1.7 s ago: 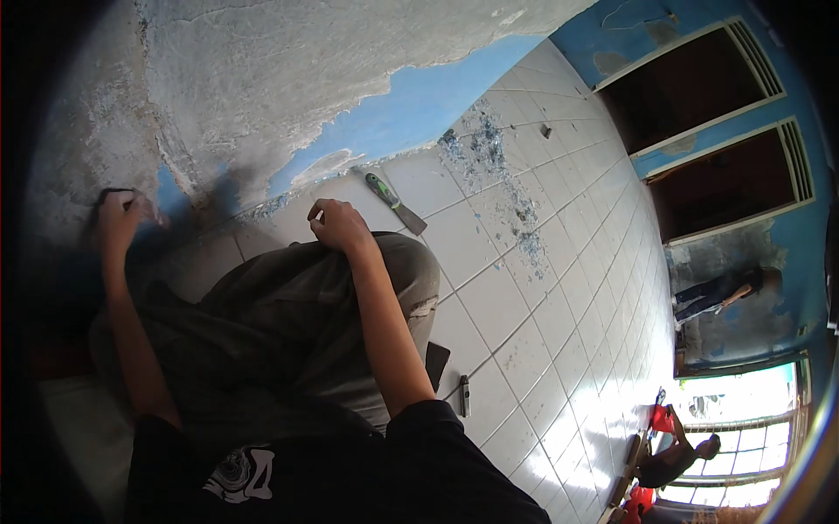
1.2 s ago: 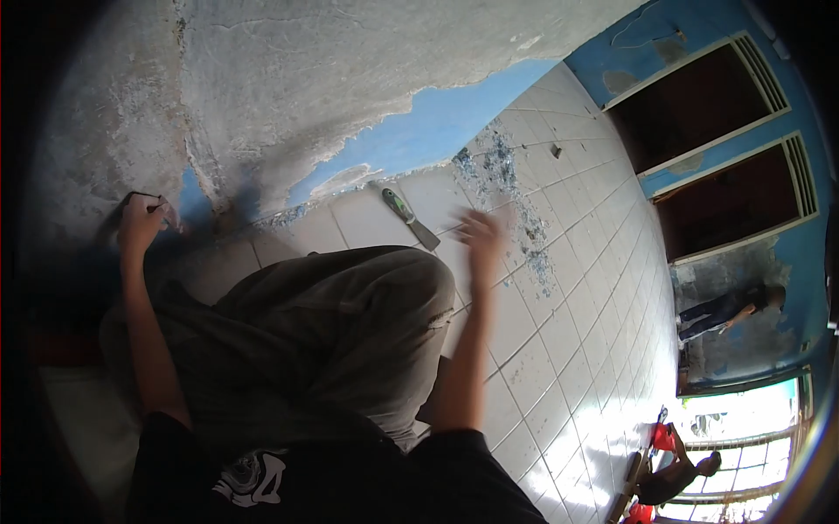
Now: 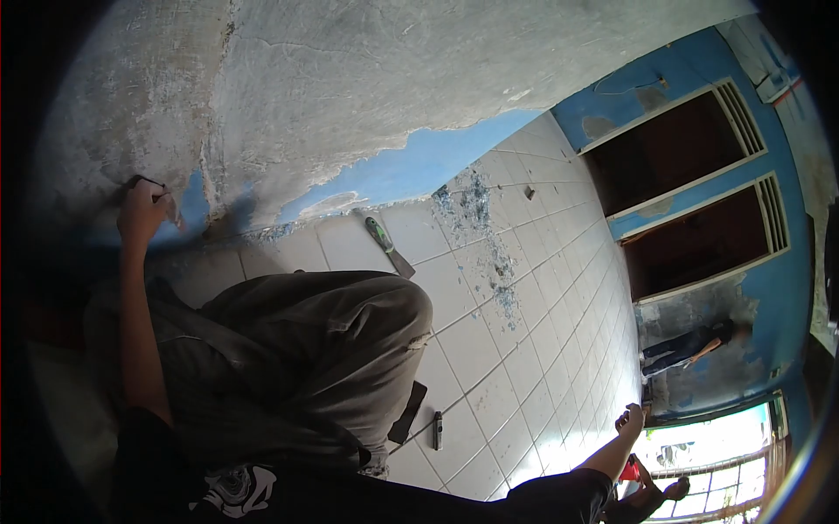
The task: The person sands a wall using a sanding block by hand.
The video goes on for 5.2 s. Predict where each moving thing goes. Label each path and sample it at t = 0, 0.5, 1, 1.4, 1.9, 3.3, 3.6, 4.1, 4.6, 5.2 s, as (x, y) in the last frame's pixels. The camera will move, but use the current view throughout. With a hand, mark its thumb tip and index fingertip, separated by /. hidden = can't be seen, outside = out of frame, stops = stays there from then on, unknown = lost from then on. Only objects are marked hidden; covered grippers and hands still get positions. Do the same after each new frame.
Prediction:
right hand: (628, 405)/(639, 405) (448, 261)/(453, 244) (381, 241)/(386, 228) (377, 245)/(382, 232) (378, 246)/(382, 234) stops

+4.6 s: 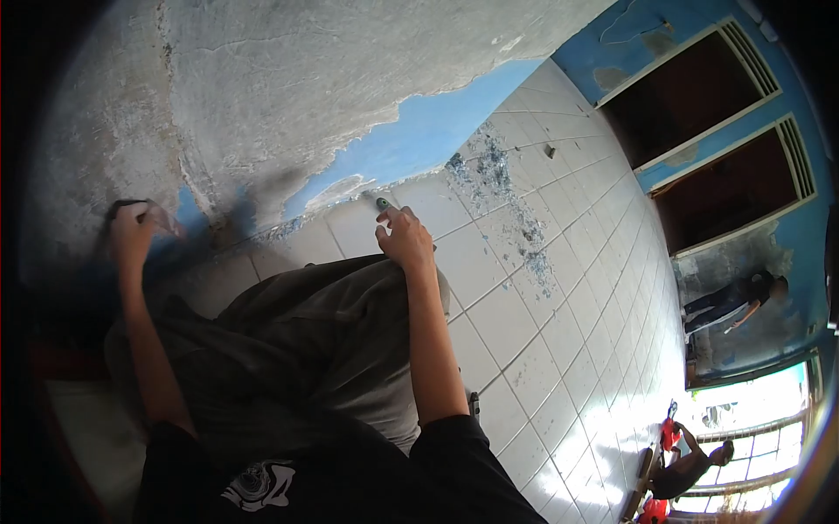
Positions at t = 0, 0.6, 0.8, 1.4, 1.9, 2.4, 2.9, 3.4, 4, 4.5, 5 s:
folded sandpaper sanding block: (147, 212) (164, 224) (143, 210) (159, 218) (124, 204) (143, 218) (162, 223) (148, 217) (151, 221) (165, 223) (169, 226)
left hand: (152, 211)/(146, 210) (162, 218)/(159, 219) (146, 206)/(147, 209) (160, 211)/(157, 217) (133, 211)/(136, 215) (146, 210)/(146, 218) (157, 214)/(153, 215) (145, 213)/(141, 212) (151, 215)/(146, 215) (168, 219)/(165, 226) (169, 224)/(165, 222)
right hand: (382, 230)/(385, 220) (380, 230)/(384, 220) (380, 231)/(383, 220) (380, 230)/(382, 221) (378, 228)/(378, 220) (379, 231)/(382, 220) (381, 233)/(383, 224) (382, 234)/(383, 225) (379, 233)/(381, 225) (404, 227)/(406, 209) (468, 413)/(488, 405)

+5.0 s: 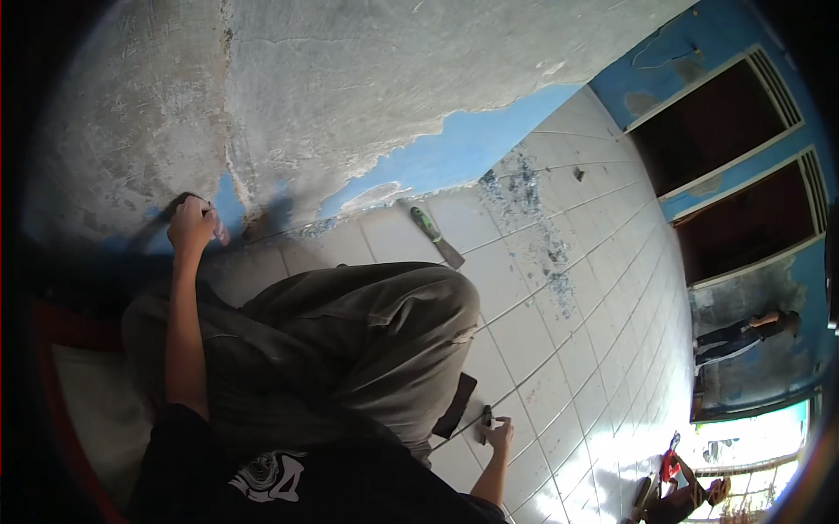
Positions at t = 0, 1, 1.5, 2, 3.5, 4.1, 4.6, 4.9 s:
folded sandpaper sanding block: (204, 211) (200, 211) (191, 195) (173, 194) (178, 195) (179, 195) (179, 197) (182, 201)
black vape pen: (486, 423) (634, 405) hidden hidden (531, 388) (490, 416) (492, 414) (495, 411)
left hand: (205, 209)/(200, 206) (202, 209)/(197, 208) (193, 190)/(192, 191) (172, 187)/(171, 186) (172, 189)/(168, 185) (176, 189)/(171, 188) (176, 190)/(170, 187) (184, 198)/(178, 197)
right hand: (479, 425)/(499, 419) (619, 417)/(626, 397) outside outside (532, 385)/(528, 390) (480, 417)/(492, 421) (509, 368)/(518, 368) (469, 226)/(480, 216)

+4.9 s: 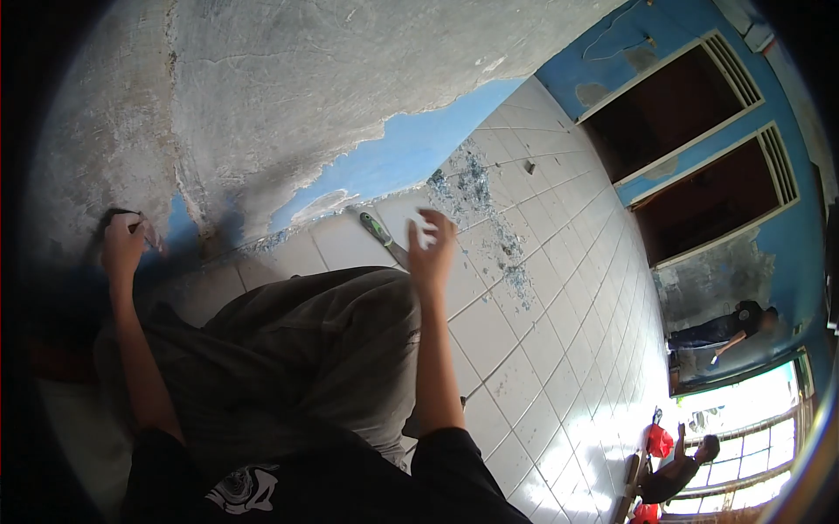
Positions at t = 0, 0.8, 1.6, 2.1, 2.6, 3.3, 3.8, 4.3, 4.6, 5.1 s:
folded sandpaper sanding block: (139, 224) (136, 216) (140, 224) (136, 219) (148, 229) (141, 221) (157, 231) (145, 219) (157, 230) (146, 218)
left hand: (140, 221)/(135, 220) (131, 211)/(125, 206) (139, 222)/(133, 218) (133, 211)/(128, 208) (148, 223)/(143, 223) (146, 218)/(142, 215) (155, 225)/(149, 223) (149, 217)/(144, 214) (159, 226)/(155, 227) (150, 213)/(149, 217)
right hand: (412, 227)/(422, 216) (361, 231)/(368, 216) (360, 235)/(365, 222) (358, 239)/(363, 224) stops

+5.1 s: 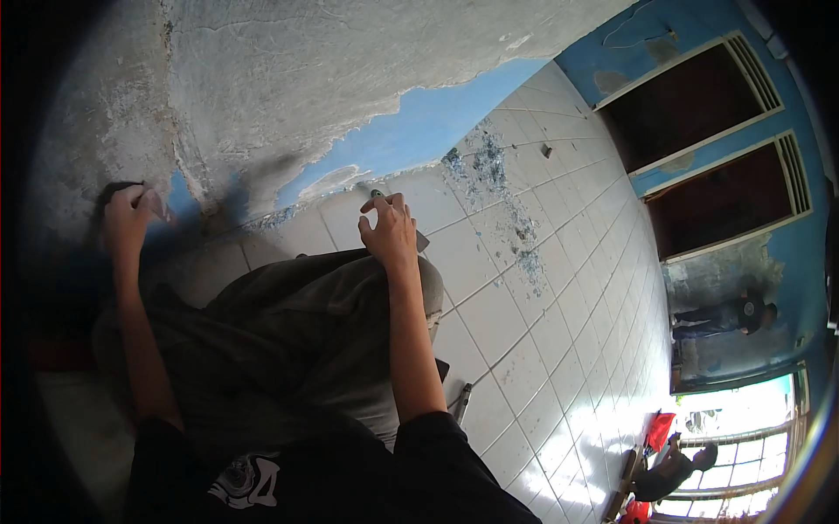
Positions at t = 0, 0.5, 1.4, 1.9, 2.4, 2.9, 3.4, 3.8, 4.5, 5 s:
folded sandpaper sanding block: (144, 198) (146, 200) (161, 207) (150, 196) (143, 196) (156, 205) (165, 211) (162, 204) (151, 202) (160, 208)
left hand: (148, 192)/(147, 197) (149, 194)/(145, 194) (163, 199)/(161, 204) (156, 191)/(153, 196) (149, 192)/(146, 197) (156, 195)/(153, 199) (166, 207)/(161, 209) (166, 198)/(162, 200) (152, 195)/(150, 198) (164, 205)/(162, 207)

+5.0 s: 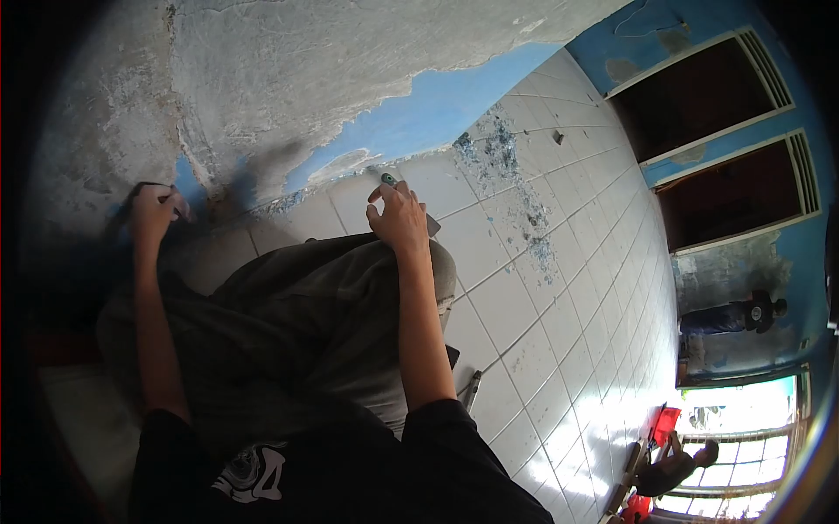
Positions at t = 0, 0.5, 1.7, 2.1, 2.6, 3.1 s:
left hand: (169, 192)/(167, 194) (162, 183)/(159, 187) (172, 191)/(169, 195) (172, 191)/(168, 195) (166, 184)/(163, 185) (163, 177)/(158, 178)

